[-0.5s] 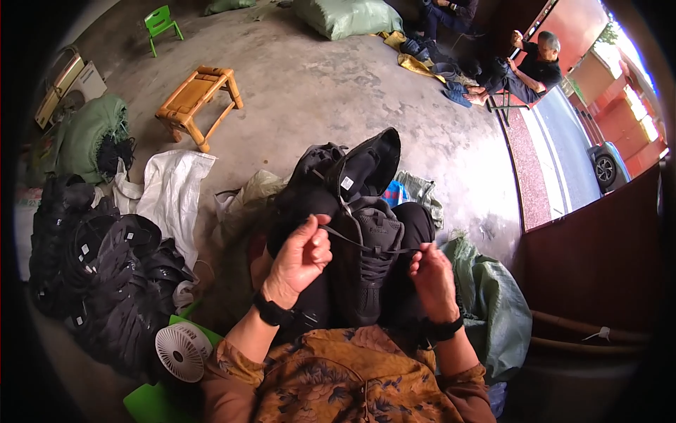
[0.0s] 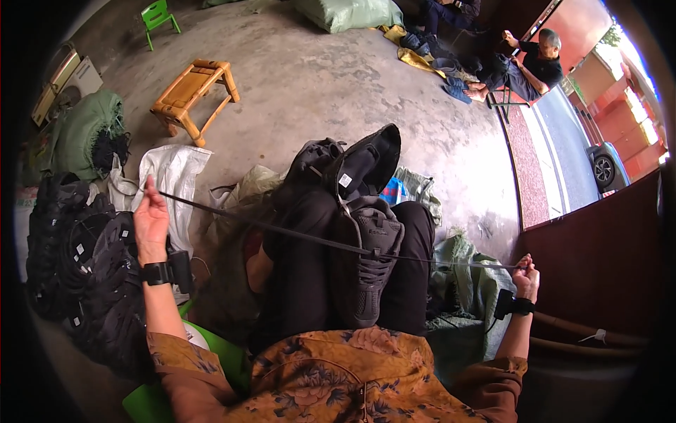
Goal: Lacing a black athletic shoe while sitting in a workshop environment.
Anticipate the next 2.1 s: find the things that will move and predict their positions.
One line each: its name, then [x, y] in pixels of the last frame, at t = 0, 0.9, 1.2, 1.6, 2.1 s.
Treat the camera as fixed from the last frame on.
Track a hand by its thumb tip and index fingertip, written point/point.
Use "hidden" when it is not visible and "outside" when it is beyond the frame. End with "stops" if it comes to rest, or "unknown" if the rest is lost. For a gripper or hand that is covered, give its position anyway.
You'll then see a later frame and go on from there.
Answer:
left hand: [144, 192]/[148, 178] [337, 247]/[335, 241] [336, 268]/[333, 267] [338, 254]/[335, 252] [346, 248]/[340, 249]
right hand: [529, 260]/[529, 256] [402, 263]/[398, 263] [401, 254]/[401, 254] [389, 258]/[394, 259] [390, 258]/[398, 259]

